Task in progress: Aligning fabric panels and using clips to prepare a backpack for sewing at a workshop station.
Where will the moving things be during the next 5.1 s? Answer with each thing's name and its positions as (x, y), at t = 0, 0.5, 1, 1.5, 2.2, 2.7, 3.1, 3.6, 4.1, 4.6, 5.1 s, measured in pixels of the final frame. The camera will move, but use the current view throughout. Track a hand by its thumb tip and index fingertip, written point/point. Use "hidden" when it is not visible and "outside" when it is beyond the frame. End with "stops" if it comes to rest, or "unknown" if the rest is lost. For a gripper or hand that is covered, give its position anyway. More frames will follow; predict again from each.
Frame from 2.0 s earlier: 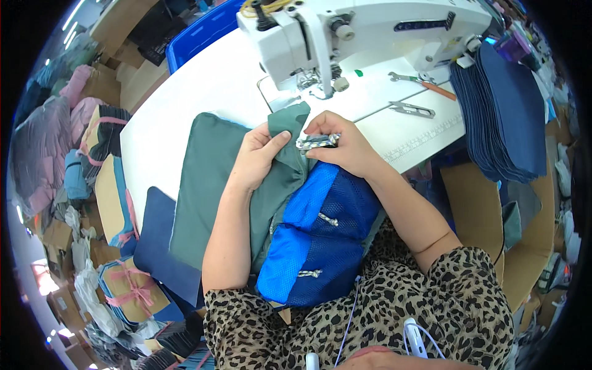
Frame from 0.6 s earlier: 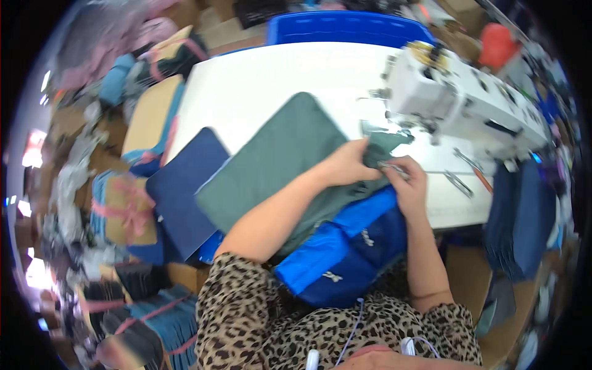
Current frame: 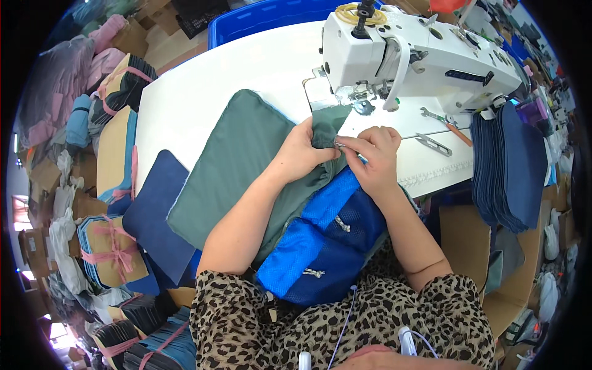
zipper slider with braided cord pull: (350, 150) (351, 150) (350, 147) (349, 144) (348, 145) (349, 147) (348, 146) (354, 156) (354, 151) (351, 149) (359, 142)
left hand: (337, 154)/(336, 125) (336, 150)/(339, 124) (331, 146)/(335, 134) (333, 146)/(337, 134) (325, 146)/(330, 135) (326, 147)/(331, 137) (322, 149)/(329, 142) (336, 158)/(334, 124) (330, 155)/(329, 130) (333, 156)/(330, 134) (333, 152)/(331, 139)
right hand: (347, 149)/(345, 142) (348, 148)/(351, 131) (342, 152)/(341, 151) (340, 150)/(339, 150) (342, 149)/(341, 151) (340, 154)/(338, 154) (341, 154)/(340, 151) (348, 159)/(347, 150) (349, 156)/(349, 150) (348, 154)/(347, 148) (358, 148)/(355, 138)

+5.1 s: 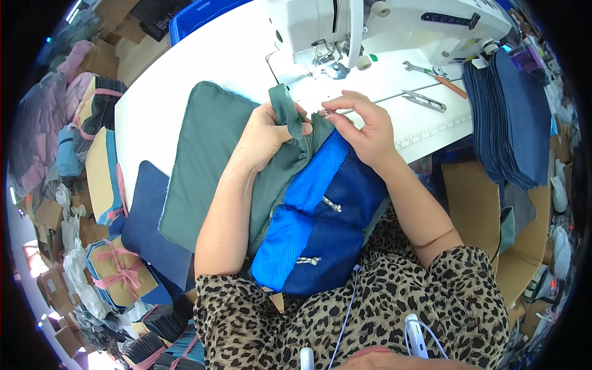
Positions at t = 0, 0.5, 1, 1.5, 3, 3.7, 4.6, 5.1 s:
zipper slider with braided cord pull: (333, 111) (330, 113) (331, 107) (332, 113) (342, 106) (338, 114) (345, 121) hidden
left hand: (307, 127)/(303, 113) (302, 125)/(302, 102) (298, 127)/(296, 117) (306, 134)/(303, 129) (305, 122)/(295, 121) (306, 124)/(289, 115) (313, 134)/(291, 126) (310, 132)/(294, 126)
right hand: (333, 118)/(327, 108) (318, 115)/(309, 104) (312, 112)/(319, 106) (314, 119)/(324, 109) (329, 118)/(320, 107) (325, 121)/(316, 114) (330, 124)/(325, 119) (333, 127)/(328, 123)

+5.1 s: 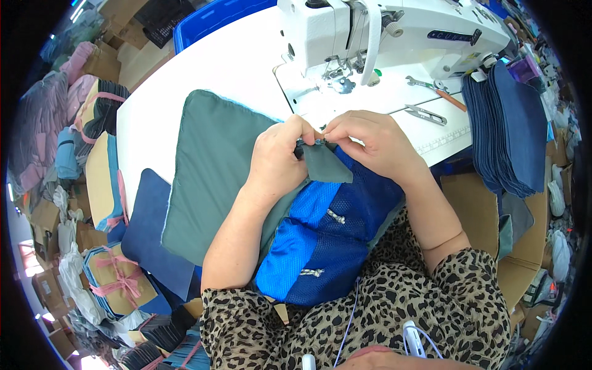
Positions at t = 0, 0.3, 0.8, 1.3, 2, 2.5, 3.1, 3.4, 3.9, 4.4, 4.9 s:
zipper slider with braided cord pull: hidden hidden hidden (335, 138) (340, 140) (347, 138) (313, 140) (294, 141) (292, 119) (298, 123) (306, 129)
left hand: (316, 146)/(301, 140) (315, 148)/(298, 140) (314, 150)/(314, 137) (317, 146)/(296, 122) (318, 147)/(295, 126) (310, 142)/(298, 118) (309, 140)/(300, 113) (303, 134)/(306, 118) (297, 134)/(300, 123) (301, 138)/(302, 128) (302, 145)/(305, 137)
right hand: (339, 142)/(335, 138) (335, 146)/(332, 142) (338, 138)/(332, 132) (336, 142)/(327, 136) (331, 144)/(326, 140) (333, 142)/(331, 136) (328, 139)/(329, 132) (315, 133)/(306, 111) (320, 139)/(316, 136) (319, 144)/(314, 144) (321, 144)/(320, 144)

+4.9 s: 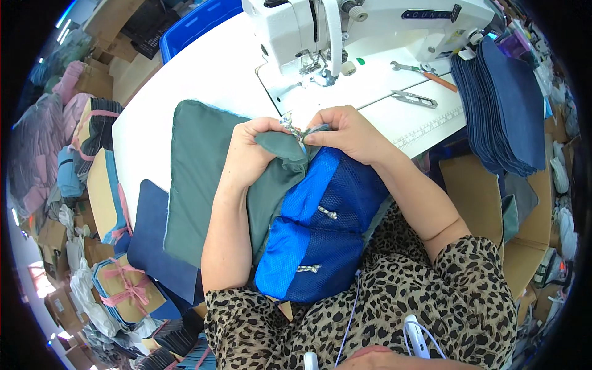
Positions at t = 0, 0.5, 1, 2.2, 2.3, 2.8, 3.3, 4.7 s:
zipper slider with braided cord pull: (291, 126) (301, 115) (318, 131) stops
left hand: (289, 142)/(291, 134) (284, 141)/(291, 128) (283, 146)/(293, 131) (288, 145)/(297, 137) (287, 144)/(295, 135) (288, 136)/(293, 126) (286, 138)/(292, 128) (292, 139)/(295, 123)

